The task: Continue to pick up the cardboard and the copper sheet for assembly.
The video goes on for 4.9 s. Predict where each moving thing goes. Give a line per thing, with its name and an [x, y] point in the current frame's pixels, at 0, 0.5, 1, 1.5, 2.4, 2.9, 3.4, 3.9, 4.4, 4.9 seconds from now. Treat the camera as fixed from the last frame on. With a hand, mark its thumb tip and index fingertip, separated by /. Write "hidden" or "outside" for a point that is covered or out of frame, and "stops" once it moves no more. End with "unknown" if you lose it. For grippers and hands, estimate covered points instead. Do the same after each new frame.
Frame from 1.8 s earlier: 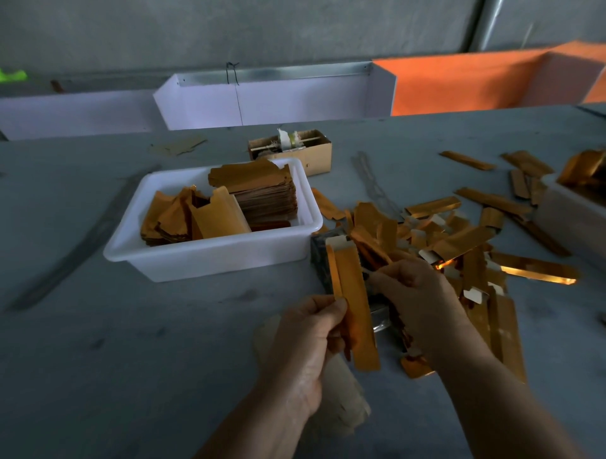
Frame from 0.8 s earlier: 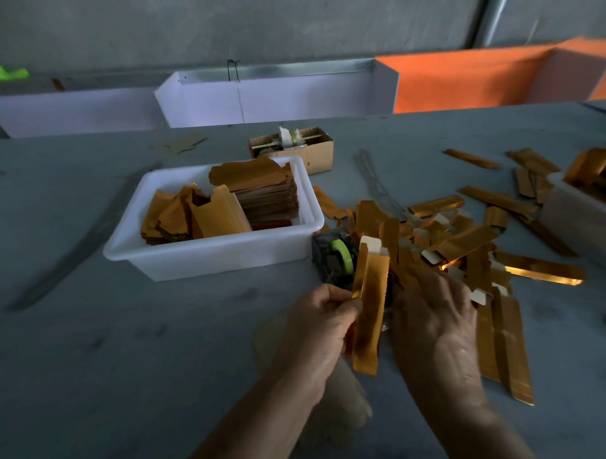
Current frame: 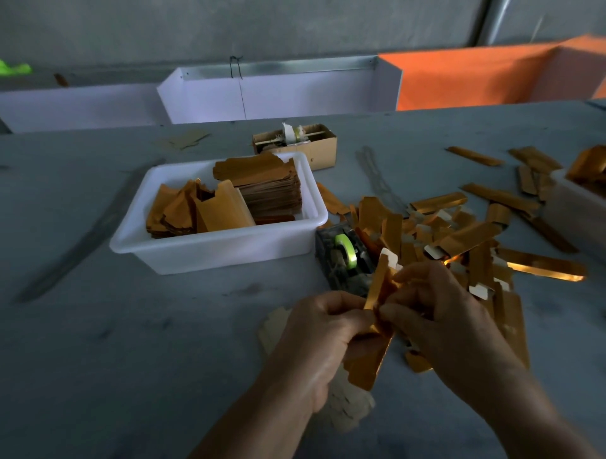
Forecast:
copper-foil cardboard box blank: [376, 320] [378, 319] [369, 287] [382, 316] [472, 259] stops
copper-foil cardboard box blank: hidden hidden hidden hidden [304, 358] [310, 323] [315, 321] [317, 313] [342, 357] [347, 337]
left hand: [377, 311]/[385, 309] [374, 306]/[383, 316] [356, 294]/[364, 304] [349, 314]/[350, 304] [275, 313]/[274, 313] [283, 273]/[283, 252] [323, 317]/[315, 304] [323, 318]/[329, 329] [347, 346]/[350, 340] [339, 342]/[336, 322]
right hand: [377, 306]/[390, 281] [375, 311]/[389, 292] [363, 300]/[408, 287] [385, 301]/[383, 299] [334, 351]/[328, 326] [332, 341]/[333, 337] [336, 333]/[338, 329] [332, 333]/[330, 311] [345, 326]/[334, 324] [348, 319]/[342, 308]

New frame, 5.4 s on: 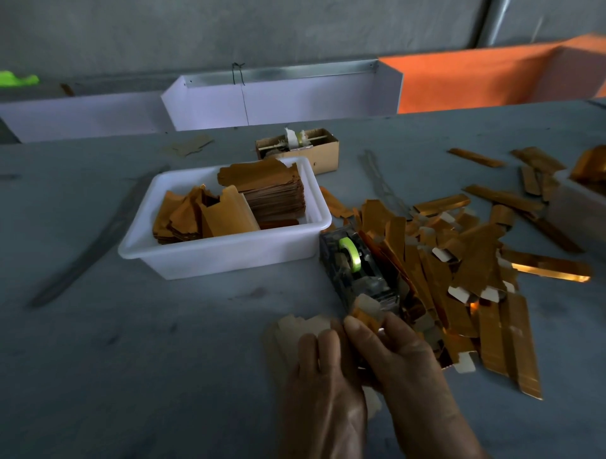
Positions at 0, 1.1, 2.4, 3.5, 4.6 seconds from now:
copper-foil cardboard box blank: [360, 341] [370, 359] [385, 350] [383, 355] [369, 349]
left hand: [371, 391]/[356, 380] [363, 348]/[362, 358] [365, 341]/[367, 354] [373, 321]/[402, 283] [367, 328]/[375, 345]
right hand: [344, 329]/[341, 320] [396, 287]/[370, 289] [368, 286]/[373, 291] [386, 296]/[386, 290] [376, 338]/[358, 330]

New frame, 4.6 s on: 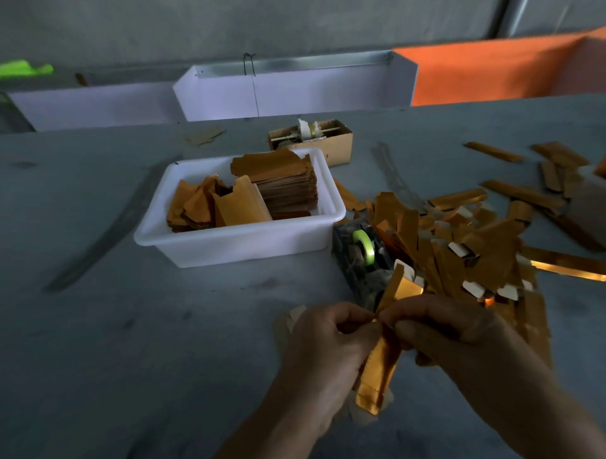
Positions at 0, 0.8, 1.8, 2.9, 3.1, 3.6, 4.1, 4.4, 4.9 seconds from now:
copper-foil cardboard box blank: [386, 341] [386, 346] [382, 334] [495, 266] stops
copper-foil cardboard box blank: hidden hidden hidden [343, 367] [342, 359] [339, 359] [342, 366] [345, 368] [345, 353]
left hand: [383, 321]/[392, 337] [381, 320]/[394, 337] [367, 318]/[381, 327] [310, 312]/[299, 319] [307, 297]/[305, 306] [336, 295]/[328, 302] [348, 333]/[327, 283] [328, 315]/[326, 284] [349, 330]/[344, 321]
right hand: [393, 330]/[376, 322] [381, 325]/[401, 306] [375, 323]/[381, 318] [408, 302]/[399, 290] [376, 323]/[370, 306] [361, 336]/[354, 341] [359, 344]/[366, 341] [359, 344]/[367, 334] [362, 334]/[360, 332]

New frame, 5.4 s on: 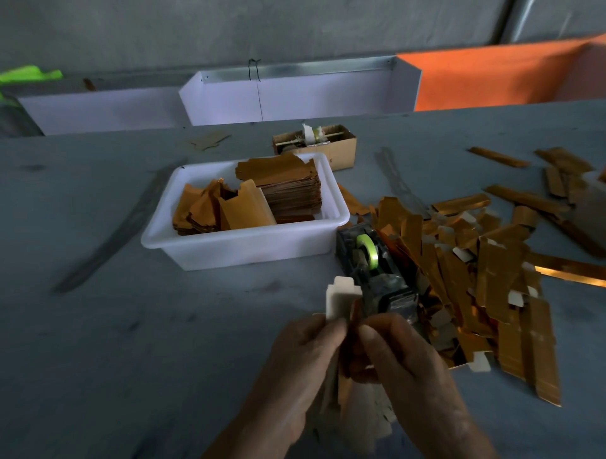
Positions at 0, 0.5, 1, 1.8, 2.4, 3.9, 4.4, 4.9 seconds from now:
copper-foil cardboard box blank: [343, 345] [363, 368] [366, 344] [369, 364] [374, 367] [393, 353] [401, 352] [409, 351]
left hand: [352, 315]/[364, 333] [359, 337]/[357, 338] [351, 367]/[352, 338] [359, 355]/[357, 362] [374, 355]/[374, 362] [375, 367]/[379, 361] unknown
right hand: [364, 336]/[352, 331] [362, 339]/[351, 323] [357, 330]/[354, 317] [377, 326]/[362, 322] [380, 302]/[371, 331] [402, 283]/[396, 291] [397, 301]/[400, 310] [448, 282]/[443, 292]

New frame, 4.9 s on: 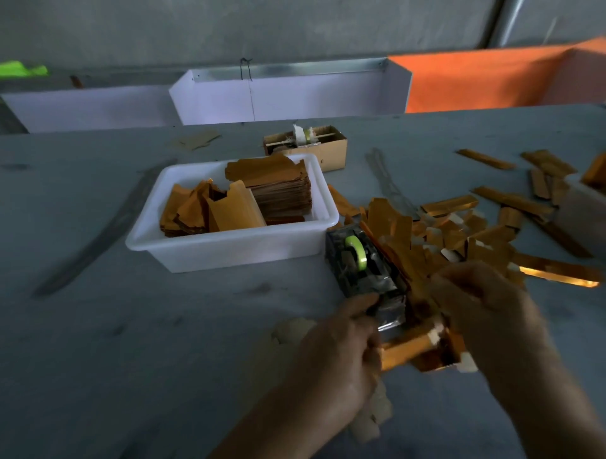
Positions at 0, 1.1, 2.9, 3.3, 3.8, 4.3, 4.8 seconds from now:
copper-foil cardboard box blank: [396, 352] [382, 350] hidden hidden [472, 265] stops
copper-foil cardboard box blank: hidden hidden [280, 409] [285, 396] [314, 352] [319, 333] [324, 333]
left hand: [380, 342]/[382, 349] [385, 327]/[397, 337] [297, 360]/[281, 315] [285, 337]/[280, 328] [300, 295]/[301, 279] [337, 328]/[321, 312] [329, 326]/[326, 319]
right hand: [434, 283]/[429, 293] [380, 328]/[395, 305] unknown

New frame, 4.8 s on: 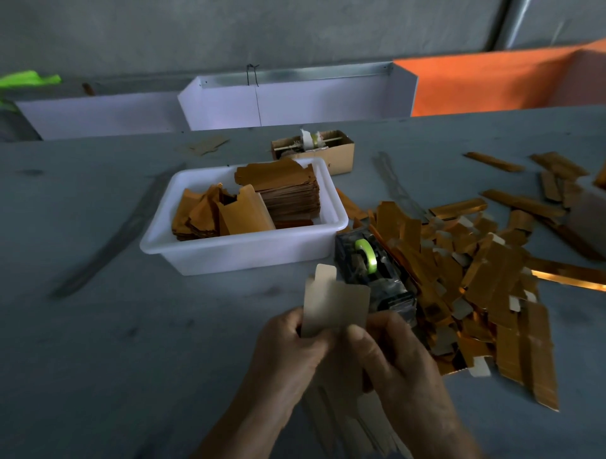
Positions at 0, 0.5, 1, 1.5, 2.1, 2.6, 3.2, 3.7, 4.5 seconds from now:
copper-foil cardboard box blank: [335, 336] [333, 344] [354, 377] [353, 377] [359, 363] [368, 352] [358, 371] [361, 346] [401, 347]
left hand: [339, 329]/[337, 323] [340, 324]/[346, 334] [361, 363]/[371, 366] [362, 349]/[359, 350] [351, 331]/[357, 327] [375, 382]/[361, 381] [354, 359]/[355, 359] [358, 333]/[356, 339] [380, 379]/[389, 365]
right hand: [351, 334]/[351, 335] [349, 332]/[348, 336] [381, 291]/[341, 296] [373, 315]/[363, 289] [362, 336]/[352, 313] [359, 328]/[350, 327] [382, 310]/[359, 320] [419, 269]/[409, 277] [383, 283]/[381, 289]

